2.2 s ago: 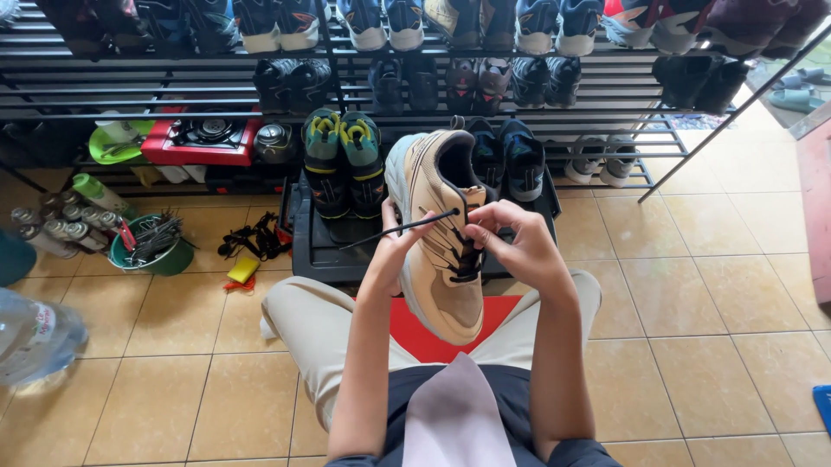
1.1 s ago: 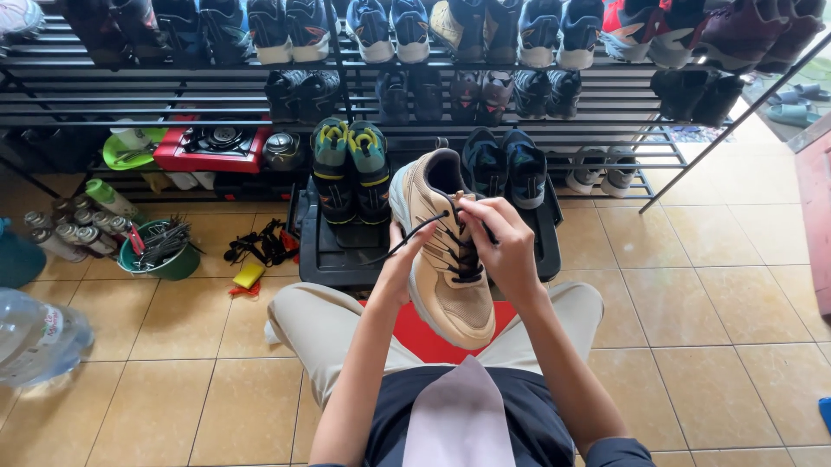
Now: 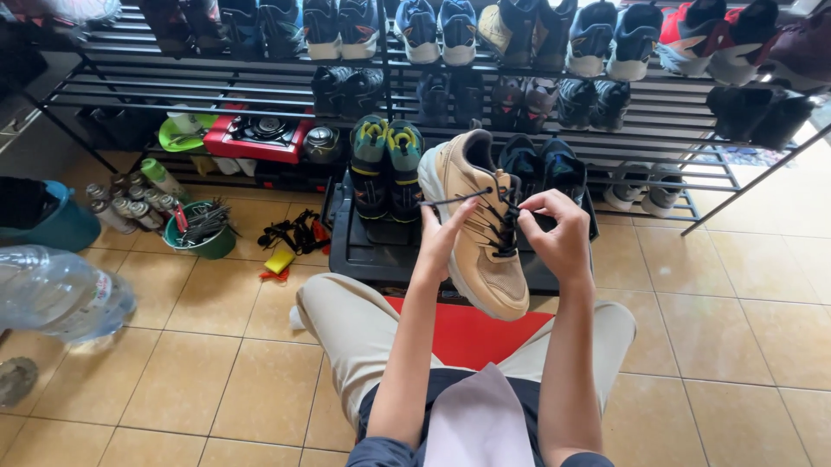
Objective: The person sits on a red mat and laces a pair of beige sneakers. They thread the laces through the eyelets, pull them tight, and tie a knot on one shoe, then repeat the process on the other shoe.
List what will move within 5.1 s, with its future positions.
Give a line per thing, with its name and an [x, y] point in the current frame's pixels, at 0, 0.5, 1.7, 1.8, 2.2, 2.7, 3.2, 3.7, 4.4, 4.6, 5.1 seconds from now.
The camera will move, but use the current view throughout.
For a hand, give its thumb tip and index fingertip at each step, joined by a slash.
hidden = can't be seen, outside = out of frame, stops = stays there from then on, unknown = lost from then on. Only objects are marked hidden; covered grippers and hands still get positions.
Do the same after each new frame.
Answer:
beige sneaker: [476, 227] [483, 234] [476, 230] [476, 230] [478, 234] [464, 223] [471, 273] [473, 258] [482, 227] [488, 234] [491, 238]
black shoelace: [505, 226] [509, 237] [499, 236] [499, 236] [502, 244] [493, 239] [502, 281] [470, 269] [482, 229] stops
left hand: [489, 192]/[430, 195] [505, 194]/[452, 182] [477, 198]/[425, 186] [474, 197]/[423, 186] [477, 207]/[430, 185] [473, 195]/[409, 181] [476, 251]/[461, 207] [460, 213]/[463, 195] [448, 197]/[429, 190] [455, 200]/[427, 171] [468, 211]/[468, 207]
right hand: [522, 211]/[519, 206] [509, 205]/[506, 198] [516, 224]/[510, 215] [518, 229]/[512, 223] [544, 228]/[538, 224] [508, 251]/[503, 240] [527, 228]/[525, 230] [537, 241]/[563, 206] [498, 212]/[512, 192] [493, 222]/[515, 190] [493, 228]/[517, 191]

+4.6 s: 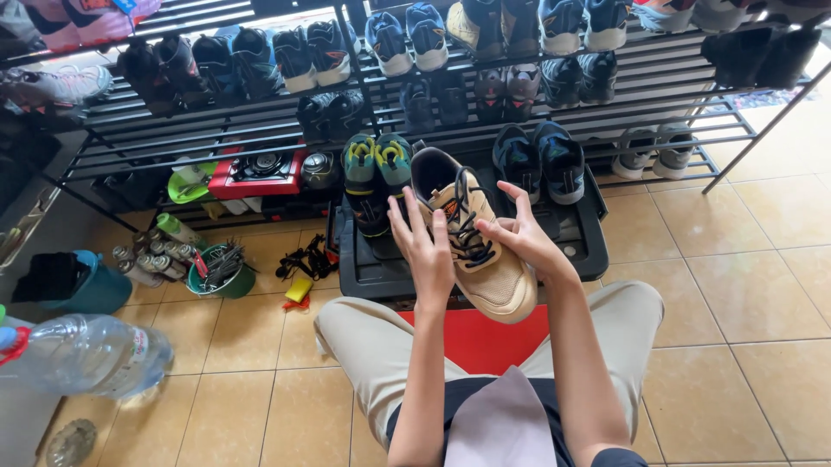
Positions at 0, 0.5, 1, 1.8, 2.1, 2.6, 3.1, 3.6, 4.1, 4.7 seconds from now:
beige sneaker: [478, 236] [481, 239] [492, 240] [488, 234] [493, 240] [493, 241] [493, 244] [488, 245] [491, 240] [485, 231]
black shoelace: [470, 239] [471, 239] [487, 240] [484, 232] [484, 239] [483, 239] [483, 242] [476, 244] [481, 242] [478, 233]
left hand: [435, 210]/[403, 186] [452, 217]/[451, 213] [456, 224]/[456, 230] [435, 211]/[452, 199] [470, 215]/[468, 196] [454, 219]/[458, 214] [460, 223]/[455, 205] [444, 220]/[453, 209] [464, 219]/[462, 198] [433, 219]/[440, 203]
right hand: [479, 224]/[499, 186] [480, 229]/[501, 187] [497, 228]/[510, 191] [497, 220]/[516, 185] [496, 228]/[515, 187] [497, 228]/[517, 188] [497, 233]/[514, 189] [487, 236]/[504, 190] [495, 227]/[507, 191] [493, 220]/[503, 187]

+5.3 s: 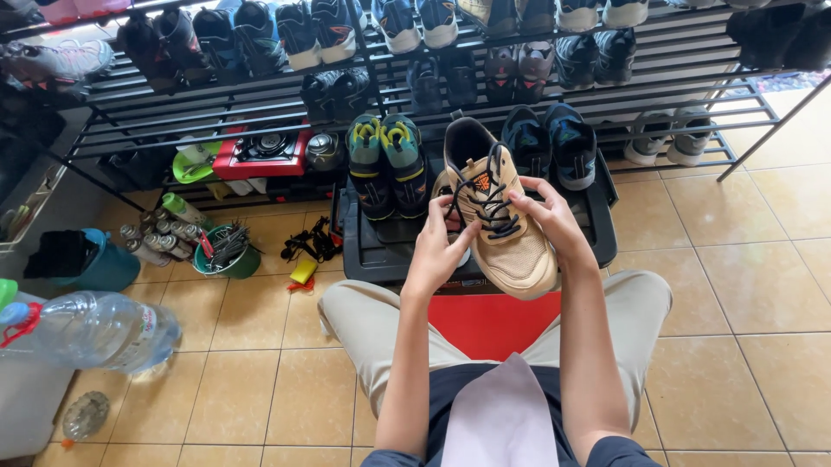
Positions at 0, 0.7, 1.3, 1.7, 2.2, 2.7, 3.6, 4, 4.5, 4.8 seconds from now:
beige sneaker: [497, 211] [504, 241] [501, 193] [474, 202] [458, 199] [459, 215] [458, 212] [446, 198] [441, 198] [437, 202]
black shoelace: [490, 208] [491, 237] [508, 185] [484, 191] [492, 193] [496, 212] [491, 208] [486, 191] [479, 196] [467, 200]
left hand: [478, 223]/[454, 199] [422, 166]/[418, 143] [434, 192]/[402, 192] [433, 183]/[465, 170] [469, 187]/[422, 189] [460, 172]/[434, 190] [434, 188]/[456, 184] [447, 184]/[406, 191] [445, 166]/[407, 187] [419, 181]/[414, 174]
right hand: [511, 191]/[515, 177] [504, 227]/[496, 204] [527, 177]/[515, 177] [493, 169]/[465, 184] [490, 189]/[494, 179] [491, 193]/[492, 193] [495, 198]/[493, 208] [487, 194]/[490, 177] [481, 196]/[478, 193] [486, 223]/[484, 225]

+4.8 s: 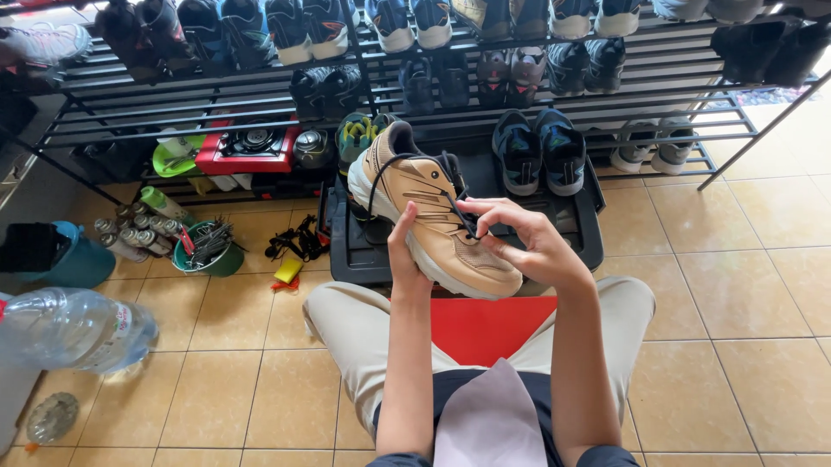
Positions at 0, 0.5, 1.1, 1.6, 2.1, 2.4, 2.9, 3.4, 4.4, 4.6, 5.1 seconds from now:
beige sneaker: [431, 213] [432, 204] [423, 210] [428, 200] [415, 208] [407, 205] [436, 201] [424, 201] [409, 198] [406, 197] [410, 209]
black shoelace: [464, 214] [475, 200] [469, 219] [475, 205] [468, 220] [464, 219] [484, 232] [458, 216] [452, 211] [451, 214] [447, 219]
left hand: [414, 192]/[408, 183] [463, 195]/[387, 193] [430, 195]/[386, 203] [462, 198]/[390, 190] [434, 197]/[371, 207] [425, 195]/[359, 211] [466, 206]/[397, 207] [448, 202]/[405, 198] [448, 196]/[382, 205] [444, 193]/[380, 200] [429, 206]/[367, 202]
right hand: [482, 238]/[480, 240] [474, 206]/[479, 199] [480, 246]/[473, 246] [471, 206]/[476, 199] [482, 234]/[475, 225] [486, 250]/[477, 245] [477, 202]/[478, 199] [459, 224]/[461, 226] [453, 224]/[457, 229] [453, 235]/[458, 240] [497, 206]/[492, 203]

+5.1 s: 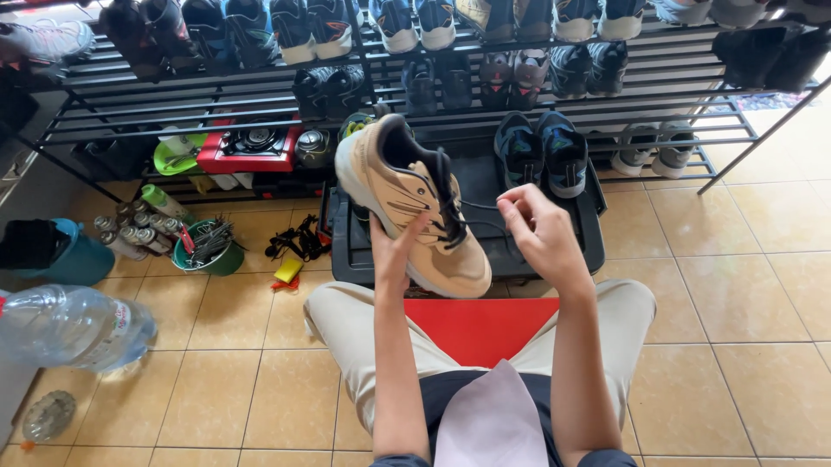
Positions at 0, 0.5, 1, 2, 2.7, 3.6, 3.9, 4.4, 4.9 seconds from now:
beige sneaker: [415, 208] [433, 212] [458, 230] [489, 211] [492, 214] [473, 223] [487, 221] [508, 204] [512, 200]
black shoelace: [453, 218] [464, 225] [463, 243] [462, 234] [463, 233] [448, 223] [440, 213] [474, 233] [480, 237]
left hand: [435, 205]/[372, 201] [441, 213]/[405, 197] [429, 210]/[442, 200] [460, 210]/[460, 195] [456, 217]/[460, 216] [447, 202]/[439, 193] [396, 204]/[389, 200] [452, 204]/[443, 181] [474, 212]/[480, 197]
right hand: [504, 206]/[499, 203] [479, 240]/[479, 239] [480, 197]/[457, 211] [485, 196]/[506, 184] [501, 184]/[498, 186] [474, 220]/[484, 189] [498, 218]/[498, 192] [520, 188]/[518, 179] [518, 186]/[521, 178]

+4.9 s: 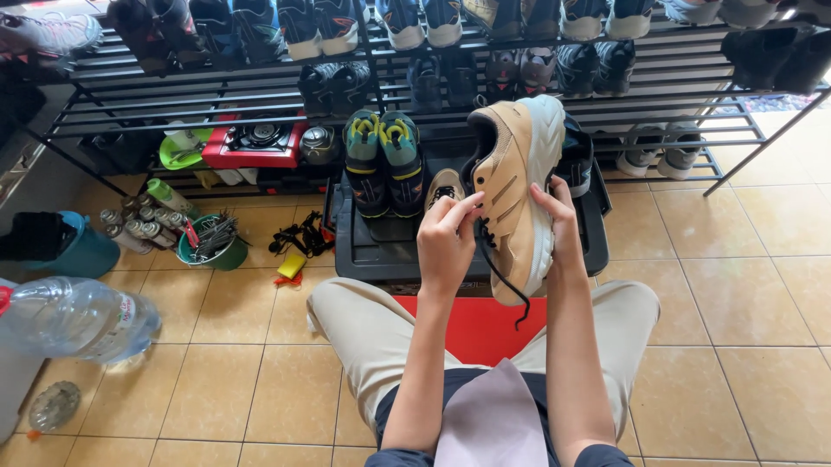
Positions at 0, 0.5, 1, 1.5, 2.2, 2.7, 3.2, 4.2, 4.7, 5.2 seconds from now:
beige sneaker: [517, 197] [528, 195] [516, 199] [525, 195] [512, 202] [501, 203] [500, 208] [492, 215] [503, 211] [504, 222]
black shoelace: [484, 233] [498, 209] [484, 237] [490, 218] [483, 213] [473, 219] [480, 222] [481, 237] [491, 229] [496, 251]
left hand: [479, 209]/[485, 194] [471, 208]/[483, 188] [484, 207]/[482, 195] [475, 208]/[483, 196] [499, 218]/[474, 183] [480, 204]/[475, 186] [490, 212]/[489, 194] [482, 216]/[486, 214] [459, 225]/[464, 231] [497, 225]/[505, 213]
right hand: [523, 183]/[526, 175] [552, 177]/[534, 165] [526, 184]/[527, 178] [541, 175]/[544, 171] [527, 176]/[507, 175] [513, 195]/[547, 159] [477, 227]/[526, 146] [486, 233]/[515, 149] [503, 226]/[526, 153] [498, 239]/[517, 158]

